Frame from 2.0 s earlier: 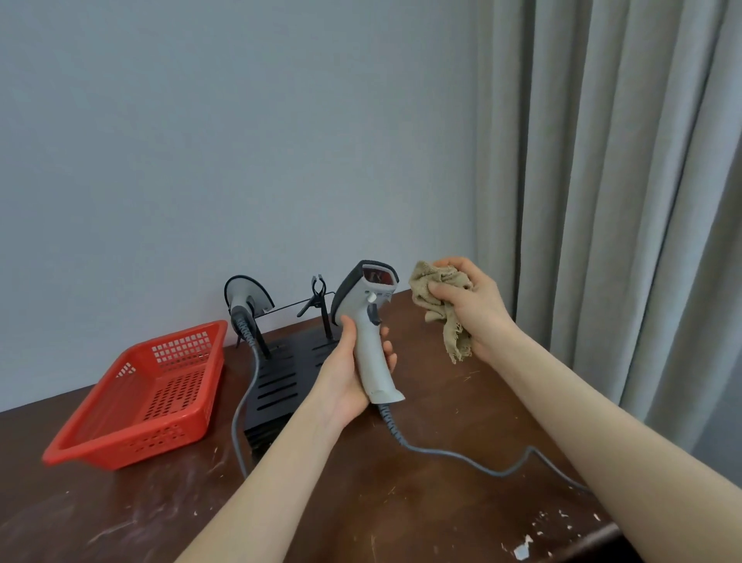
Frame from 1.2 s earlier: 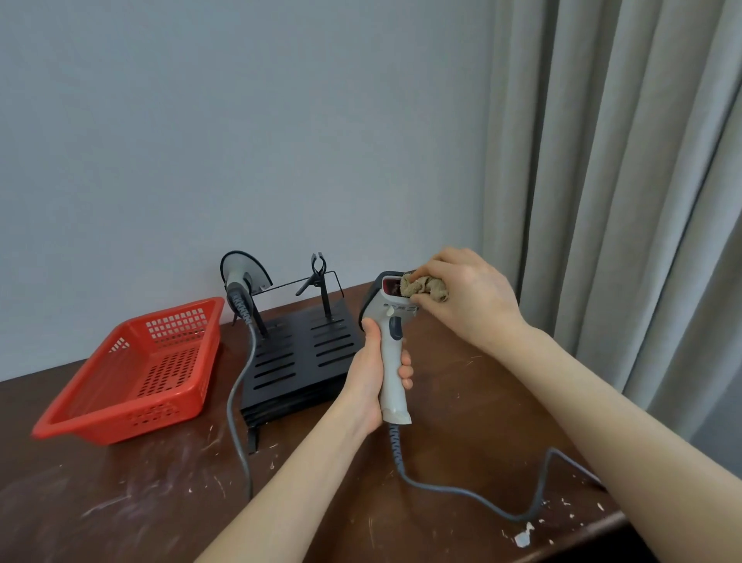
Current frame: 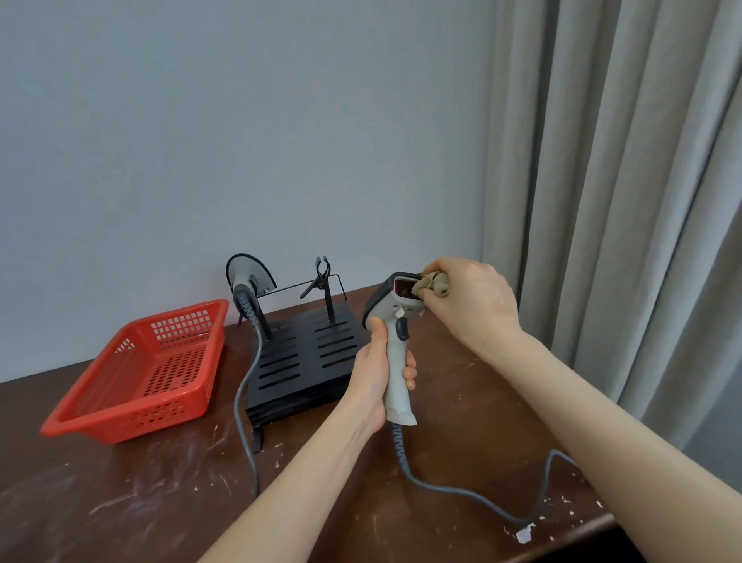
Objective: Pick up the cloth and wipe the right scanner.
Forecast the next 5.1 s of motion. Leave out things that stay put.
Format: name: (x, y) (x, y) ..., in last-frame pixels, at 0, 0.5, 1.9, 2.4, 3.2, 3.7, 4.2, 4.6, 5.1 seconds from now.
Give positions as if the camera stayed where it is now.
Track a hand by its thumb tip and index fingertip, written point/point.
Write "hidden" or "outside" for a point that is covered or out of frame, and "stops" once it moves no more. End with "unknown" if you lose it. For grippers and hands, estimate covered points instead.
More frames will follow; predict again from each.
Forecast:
right hand: (426, 284)/(426, 273) (421, 277)/(425, 276) (426, 283)/(429, 279) (429, 280)/(431, 272) (443, 280)/(442, 276) (442, 276)/(441, 279) (428, 279)/(427, 275) (420, 286)/(408, 284) (421, 286)/(418, 289)

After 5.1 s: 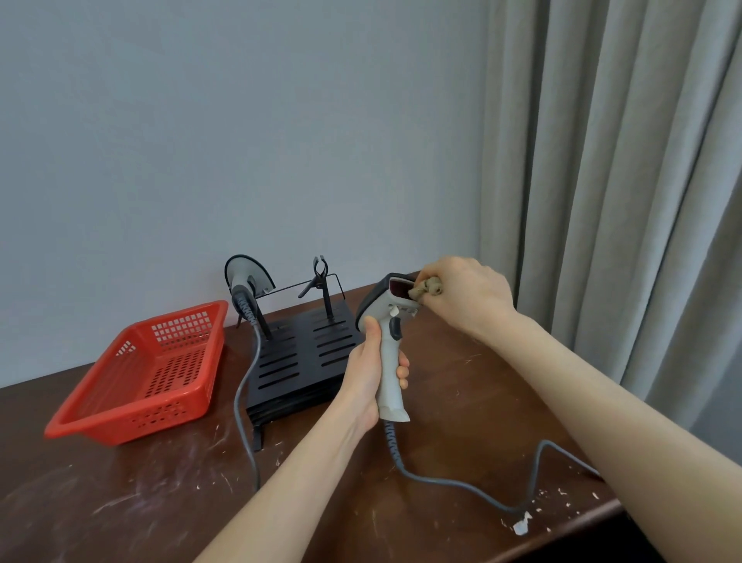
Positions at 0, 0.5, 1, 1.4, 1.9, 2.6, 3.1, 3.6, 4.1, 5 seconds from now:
beige cloth: (429, 287) (454, 270) (430, 281) (429, 279) (421, 279) (433, 281) (421, 277) (428, 292) (446, 276) (416, 284)
right hand: (416, 284)/(414, 287) (453, 270)/(441, 265) (423, 279)/(421, 274) (425, 275)/(421, 272) (411, 280)/(406, 282) (428, 280)/(430, 278) (407, 279)/(400, 283) (427, 288)/(409, 286) (436, 272)/(423, 268) (413, 288)/(399, 289)

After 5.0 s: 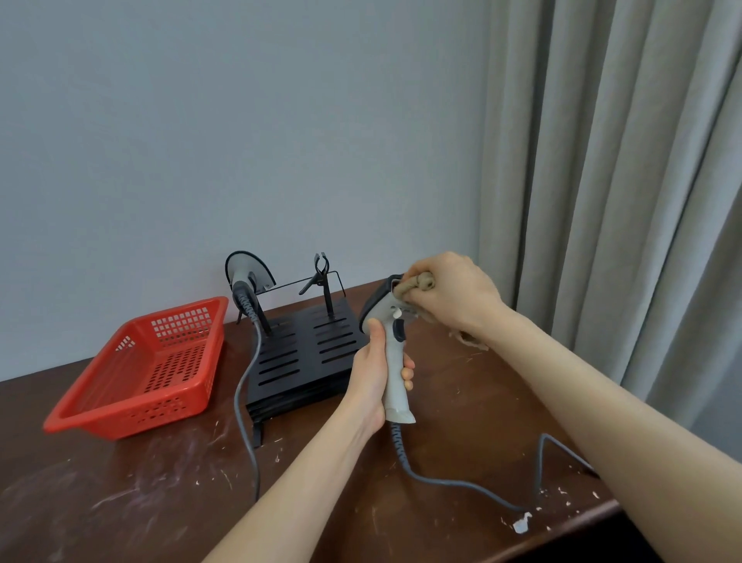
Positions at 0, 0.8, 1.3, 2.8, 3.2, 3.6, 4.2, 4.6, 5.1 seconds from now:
beige cloth: (419, 282) (435, 277) (421, 277) (417, 278) (418, 289) (446, 294) (407, 279) (412, 273) (416, 273)
left hand: (379, 315)/(411, 344) (368, 314)/(403, 342) (376, 313)/(409, 342) (379, 314)/(410, 344) (377, 311)/(407, 340) (361, 315)/(398, 343) (377, 317)/(411, 346) stops
right hand: (415, 286)/(401, 287) (424, 281)/(419, 261) (422, 279)/(420, 276) (398, 278)/(398, 282) (400, 280)/(403, 289) (434, 273)/(438, 268) (400, 276)/(395, 271) (404, 273)/(399, 269) (404, 279)/(399, 275)

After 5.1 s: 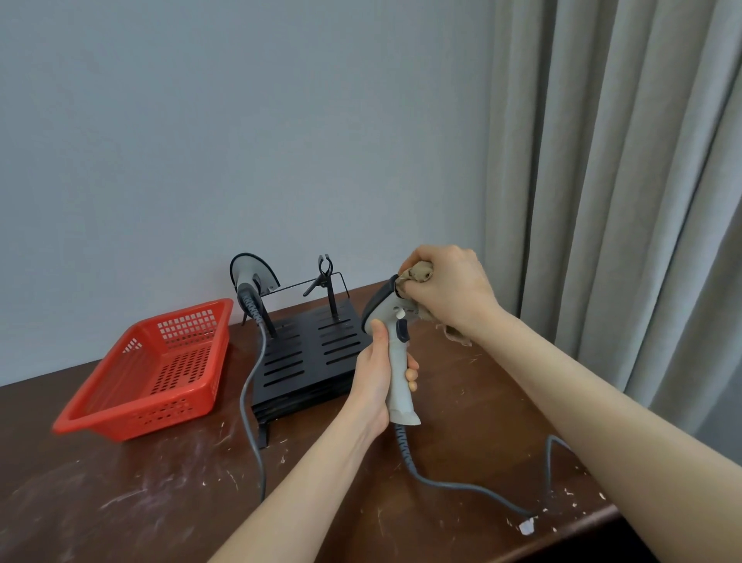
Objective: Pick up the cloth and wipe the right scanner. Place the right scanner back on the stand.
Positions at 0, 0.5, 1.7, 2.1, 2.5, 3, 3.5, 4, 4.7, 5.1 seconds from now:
beige cloth: (419, 274) (433, 291) (422, 285) (430, 289) (445, 274) (421, 285) (413, 356) (419, 377) stops
gray corded barcode scanner: (395, 340) (396, 346) (388, 335) (386, 342) (377, 338) (379, 338) (310, 287) (315, 267) (333, 225) (323, 231)
left hand: (382, 317)/(414, 344) (385, 321)/(412, 349) (376, 312)/(403, 348) (372, 318)/(402, 353) (363, 315)/(394, 346) (365, 314)/(396, 351) (312, 280)/(320, 290) (321, 272)/(323, 267) (323, 265)/(301, 251) (344, 298)/(292, 278)
right hand: (408, 280)/(402, 276) (427, 289)/(413, 290) (419, 278)/(410, 276) (433, 279)/(423, 278) (435, 268)/(432, 269) (404, 281)/(401, 282) (391, 330)/(394, 345) (346, 262)/(342, 282) (342, 225)/(341, 250) (334, 230)/(339, 249)

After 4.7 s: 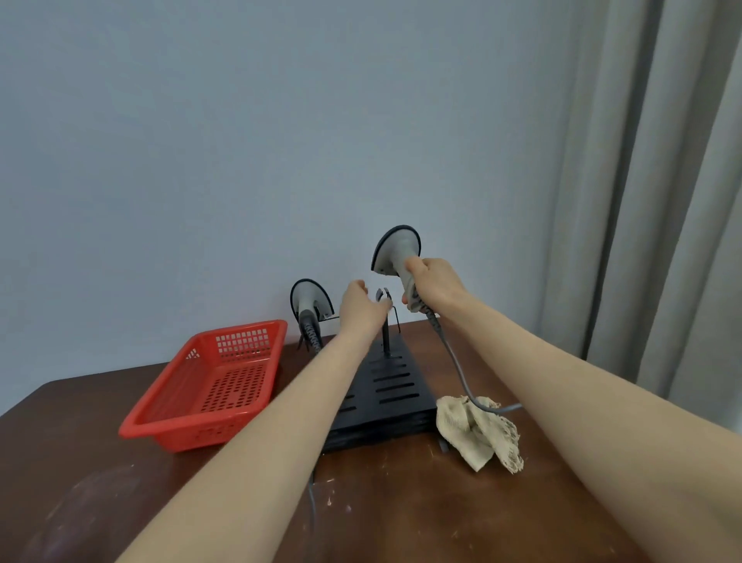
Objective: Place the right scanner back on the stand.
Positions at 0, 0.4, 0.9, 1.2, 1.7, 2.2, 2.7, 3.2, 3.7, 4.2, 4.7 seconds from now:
gray corded barcode scanner: (402, 262) (387, 264) (381, 272) (378, 278) (376, 282) (379, 291) (375, 291) (375, 291) (378, 290) (371, 287) (371, 287)
left hand: (385, 300)/(363, 283) (398, 333)/(347, 307) (390, 331)/(372, 334) (391, 332)/(374, 337) (390, 333)/(378, 336) (393, 334)/(379, 334) (390, 336)/(379, 337) (391, 334)/(375, 335) (382, 342)/(373, 325) (355, 323)/(349, 303) (285, 299)/(279, 282)
right hand: (410, 263)/(407, 288) (399, 266)/(403, 285) (392, 275)/(396, 292) (386, 276)/(390, 270) (385, 282)/(382, 282) (390, 292)/(387, 299) (384, 293)/(383, 304) (375, 289)/(379, 279) (368, 316)/(386, 293) (370, 299)/(401, 274) (351, 282)/(369, 247)

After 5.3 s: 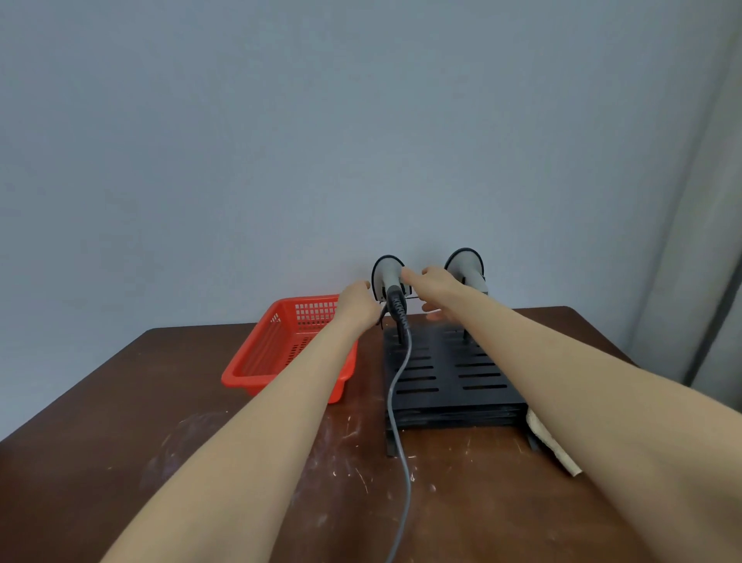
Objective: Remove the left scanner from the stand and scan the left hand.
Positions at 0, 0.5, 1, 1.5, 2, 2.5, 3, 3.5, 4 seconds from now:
gray corded barcode scanner: (391, 277) (389, 274) (389, 277) (392, 252) (438, 247) (477, 303) (502, 332) (535, 350) (517, 365)
left hand: (373, 302)/(364, 284) (411, 324)/(397, 313) (392, 322)/(391, 307) (403, 320)/(388, 318) (407, 287)/(410, 297) (465, 301)/(472, 308) (486, 332)/(494, 333) (427, 350)/(433, 342) (324, 314)/(363, 321)
right hand: (406, 272)/(417, 284) (375, 287)/(394, 300) (384, 289)/(404, 272) (391, 258)/(401, 245) (460, 266)/(457, 274) (519, 333)/(495, 325) (510, 310)/(477, 354) (510, 339)/(493, 361) (485, 366)/(494, 379)

